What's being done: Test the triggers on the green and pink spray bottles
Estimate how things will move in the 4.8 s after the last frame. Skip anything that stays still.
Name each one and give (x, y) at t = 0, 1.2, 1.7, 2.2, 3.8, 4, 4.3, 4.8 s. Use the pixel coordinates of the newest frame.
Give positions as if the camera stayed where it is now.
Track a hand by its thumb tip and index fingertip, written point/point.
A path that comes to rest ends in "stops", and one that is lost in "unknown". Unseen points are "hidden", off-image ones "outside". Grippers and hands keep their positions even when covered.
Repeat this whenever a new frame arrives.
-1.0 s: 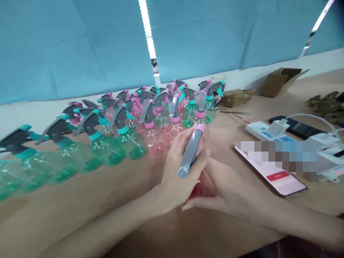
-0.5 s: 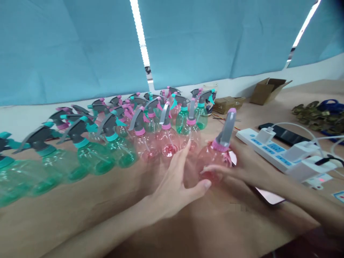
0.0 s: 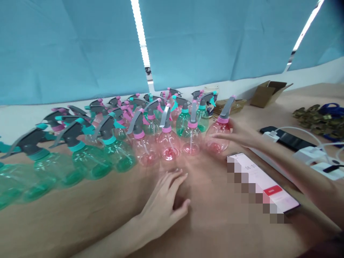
pink spray bottle: (219, 133) hidden (214, 140) stops
green spray bottle: hidden outside outside outside outside outside (7, 251) (102, 220)
left hand: (184, 200)/(187, 177) (163, 217)/(167, 189) (113, 222)/(121, 199) outside/(30, 238) outside unknown

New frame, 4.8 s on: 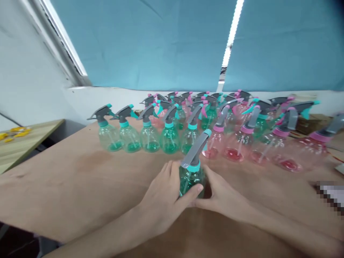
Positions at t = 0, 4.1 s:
green spray bottle: (191, 176) (205, 160)
left hand: (200, 185)/(192, 173) (211, 155)/(218, 150)
right hand: (187, 205)/(187, 167) (228, 192)/(220, 169)

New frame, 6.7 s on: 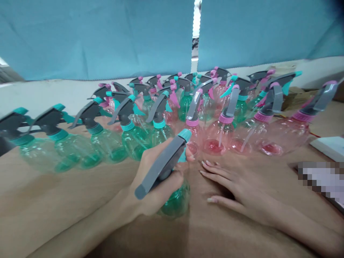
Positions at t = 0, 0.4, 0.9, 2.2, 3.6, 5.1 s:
left hand: (178, 169)/(183, 168) (178, 172)/(188, 166) (181, 169)/(193, 153) (184, 167)/(196, 145) (179, 165)/(185, 145) (180, 169)/(188, 155)

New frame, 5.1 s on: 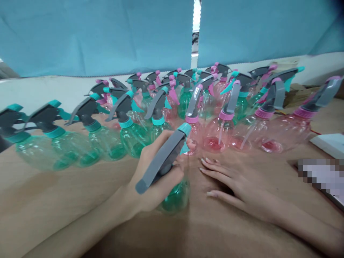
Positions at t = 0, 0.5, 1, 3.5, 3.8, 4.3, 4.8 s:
green spray bottle: (172, 180) (171, 181) (170, 185) hidden (14, 163) (11, 157) (11, 157)
green spray bottle: (38, 150) (38, 150) (38, 150) hidden hidden outside hidden
left hand: (179, 166)/(187, 152) (181, 162)/(172, 164) (193, 165)/(187, 146) unknown

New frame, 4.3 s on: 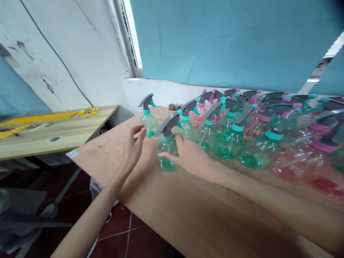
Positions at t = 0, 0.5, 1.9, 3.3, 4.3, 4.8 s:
green spray bottle: (168, 149) (228, 196) (302, 175) (306, 174) (296, 175) (296, 174)
left hand: (146, 128)/(146, 126) (264, 200)/(256, 153) (308, 167)/(340, 152) (315, 169)/(326, 162) (309, 166)/(315, 147) unknown
right hand: (162, 153)/(171, 139) (216, 207)/(215, 181) (316, 238)/(295, 201) (321, 241)/(300, 204) stops

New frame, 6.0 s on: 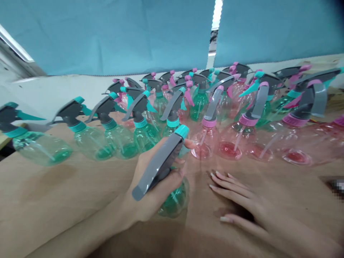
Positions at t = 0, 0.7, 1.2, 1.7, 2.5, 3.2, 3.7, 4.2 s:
left hand: (186, 168)/(195, 143) (179, 172)/(183, 166) (179, 172)/(186, 161) unknown

